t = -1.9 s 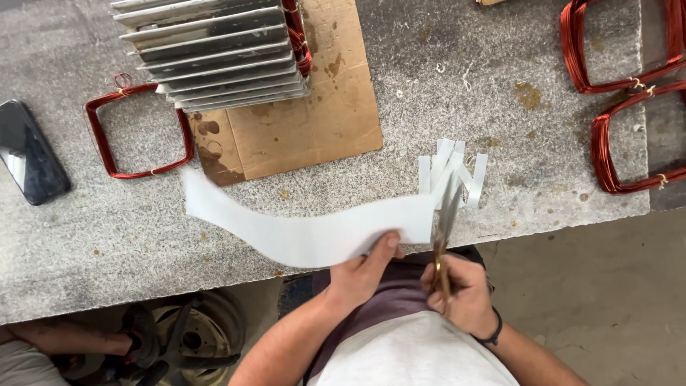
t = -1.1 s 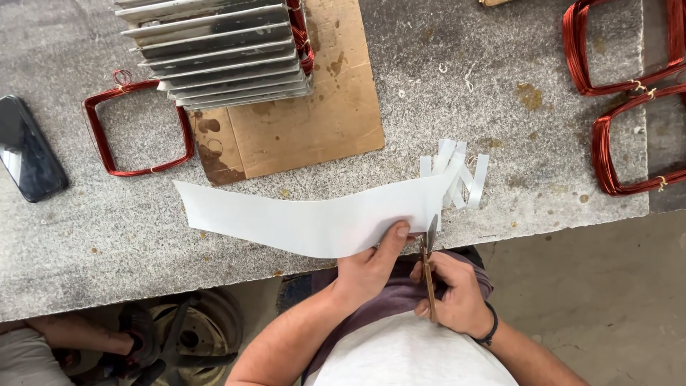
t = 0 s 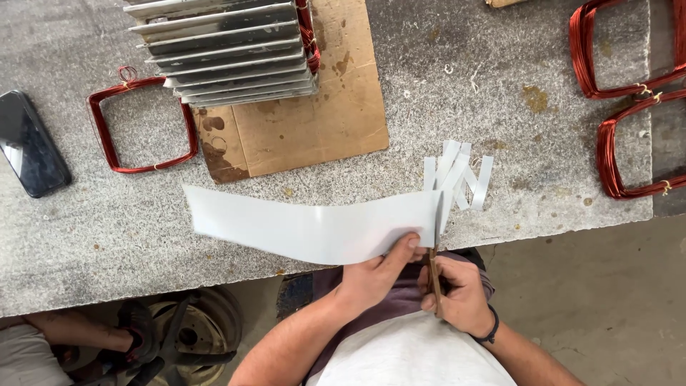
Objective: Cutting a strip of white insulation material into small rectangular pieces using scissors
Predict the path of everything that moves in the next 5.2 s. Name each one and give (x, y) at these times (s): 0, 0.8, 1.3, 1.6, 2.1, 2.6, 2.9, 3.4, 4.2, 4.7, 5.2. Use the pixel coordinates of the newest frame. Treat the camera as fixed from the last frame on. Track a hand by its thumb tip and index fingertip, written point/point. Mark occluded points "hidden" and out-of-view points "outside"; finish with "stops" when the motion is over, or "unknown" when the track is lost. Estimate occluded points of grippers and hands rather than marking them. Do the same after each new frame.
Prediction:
long white insulation strip: (316, 233) (306, 214) (310, 215) (312, 218) (319, 229) (317, 238) (319, 242) (322, 236) (321, 227) (321, 235) (323, 234)
brass-handled scissors: (434, 252) (422, 258) (423, 256) (424, 257) (429, 254) (432, 251) (451, 239) (467, 236) (424, 262) (426, 257) (429, 253)
left hand: (412, 244)/(420, 236) (406, 222)/(411, 223) (411, 224)/(413, 226) (413, 226)/(416, 228) (421, 236)/(421, 251) (424, 241)/(419, 262) (426, 269)/(433, 272) (410, 267)/(417, 259) (411, 228)/(413, 225) (398, 237)/(410, 229) (415, 239)/(419, 231)
right hand: (417, 299)/(423, 290) (415, 313)/(417, 288) (410, 305)/(416, 286) (408, 304)/(418, 287) (412, 301)/(423, 291) (414, 286)/(426, 298) (427, 292)/(428, 277) (441, 285)/(439, 275) (416, 311)/(414, 280) (408, 302)/(418, 286) (413, 300)/(421, 287)

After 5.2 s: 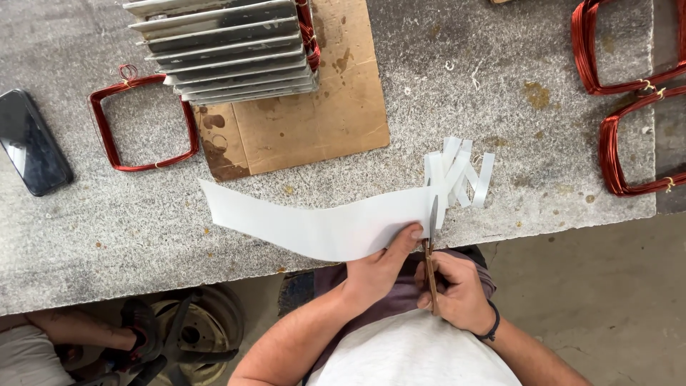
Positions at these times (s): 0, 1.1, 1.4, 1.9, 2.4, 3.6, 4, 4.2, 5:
long white insulation strip: (324, 233) (328, 254) (314, 229) (322, 231) (324, 233) (328, 247) (324, 249) (319, 232) (325, 235)
brass-handled scissors: (430, 251) (459, 232) (424, 266) (423, 260) (424, 253) (444, 236) (448, 237) (426, 260) (423, 260)
left hand: (416, 237)/(420, 229) (412, 266)/(423, 252) (399, 230)/(404, 239) (411, 228)/(416, 227) (411, 228)/(418, 225) (418, 266)/(421, 272) (402, 256)/(406, 253) (394, 230)/(399, 234) (404, 231)/(404, 215)
right hand: (414, 298)/(422, 285) (432, 278)/(431, 276) (418, 316)/(416, 291) (414, 309)/(416, 284) (408, 296)/(420, 290) (425, 286)/(428, 282) (428, 288)/(428, 279) (417, 314)/(414, 282) (411, 312)/(414, 284)

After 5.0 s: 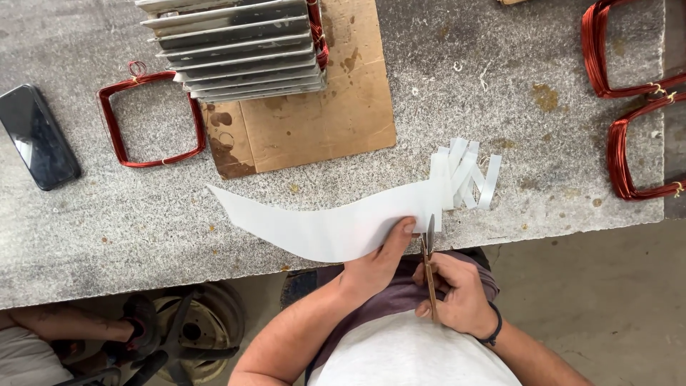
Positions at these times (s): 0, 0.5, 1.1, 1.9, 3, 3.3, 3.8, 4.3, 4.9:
long white insulation strip: (330, 234) (317, 240) (331, 243) (343, 251) (324, 238) (317, 244) (330, 242) (332, 238) (317, 241)
brass-handled scissors: (428, 261) (428, 254) (432, 253) (469, 237) (430, 261) (431, 255) (434, 252) (438, 243) (438, 257)
left hand: (409, 232)/(410, 216) (406, 236)/(410, 222) (417, 235)/(416, 252) (409, 263)/(415, 258) (416, 235)/(418, 223) (410, 237)/(414, 226) (411, 245)/(417, 229) (417, 242)/(419, 251) (395, 240)/(402, 240)
right hand: (415, 313)/(419, 284) (409, 297)/(423, 294) (411, 294)/(426, 297) (448, 287)/(439, 274) (417, 307)/(422, 285) (413, 296)/(426, 292) (420, 293)/(427, 294) (425, 283)/(430, 287) (431, 305)/(424, 285)

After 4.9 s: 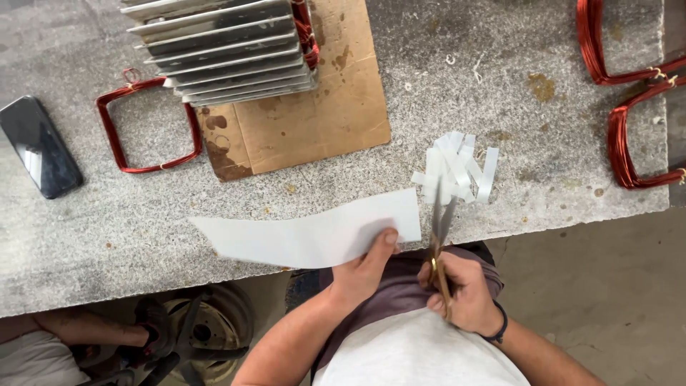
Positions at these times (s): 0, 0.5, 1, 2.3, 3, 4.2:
long white insulation strip: (314, 240) (311, 239) (310, 243) (318, 249) (294, 247) (306, 244)
brass-handled scissors: (436, 253) (425, 258) (427, 254) (445, 235) (427, 262) (427, 254)
left hand: (392, 237)/(399, 237) (413, 227)/(406, 219) (410, 231)/(413, 219) (416, 251)/(422, 258) (394, 225)/(402, 222) (416, 230)/(422, 224)
right hand: (429, 301)/(423, 282) (415, 304)/(418, 280) (410, 296)/(423, 285) (425, 282)/(429, 279) (417, 307)/(416, 279) (414, 293)/(423, 284)

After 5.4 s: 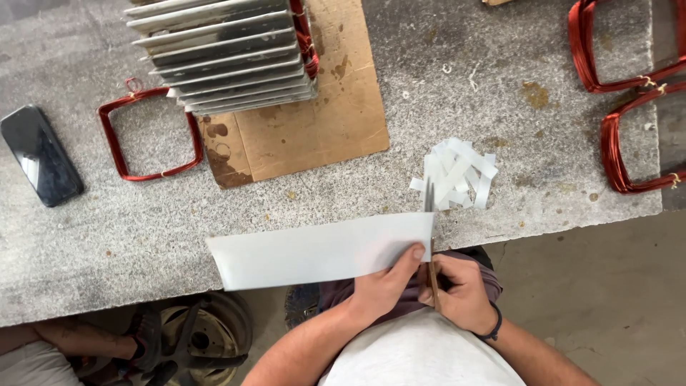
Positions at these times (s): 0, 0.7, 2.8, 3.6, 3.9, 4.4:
long white insulation strip: (323, 252) (298, 270) (318, 271) (314, 254) (317, 246) (324, 250)
brass-handled scissors: (430, 248) (426, 269) (431, 256) (441, 246) (427, 264) (432, 261)
left hand: (419, 249)/(419, 263) (387, 234)/(396, 238) (411, 253)/(413, 236) (393, 244)/(396, 238) (396, 225)/(404, 226) (404, 226)/(417, 220)
right hand: (417, 288)/(426, 290) (420, 313)/(417, 286) (417, 295)/(430, 295) (448, 296)/(425, 283) (427, 311)/(419, 285) (422, 309)/(423, 285)

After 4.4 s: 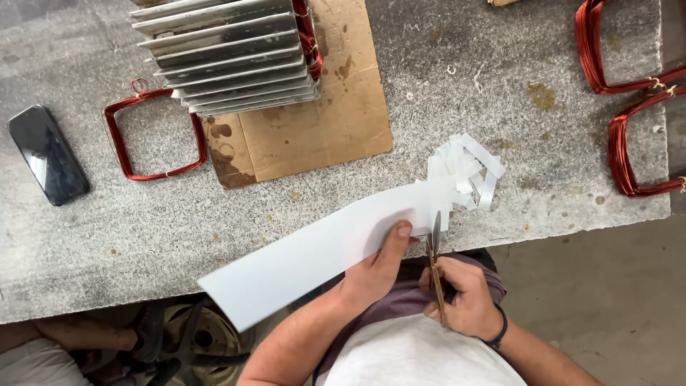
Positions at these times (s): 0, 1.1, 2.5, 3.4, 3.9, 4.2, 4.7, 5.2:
left hand: (407, 228)/(420, 222) (406, 224)/(419, 237) (410, 238)/(423, 246) (404, 230)/(410, 222) (410, 241)/(407, 220) (411, 235)/(414, 229) (415, 236)/(419, 227) (416, 237)/(426, 238)
right hand: (424, 312)/(426, 287) (423, 299)/(433, 290) (420, 291)/(430, 297) (412, 305)/(418, 287) (412, 303)/(419, 286) (413, 302)/(421, 288) (418, 296)/(427, 299) (417, 297)/(428, 298)

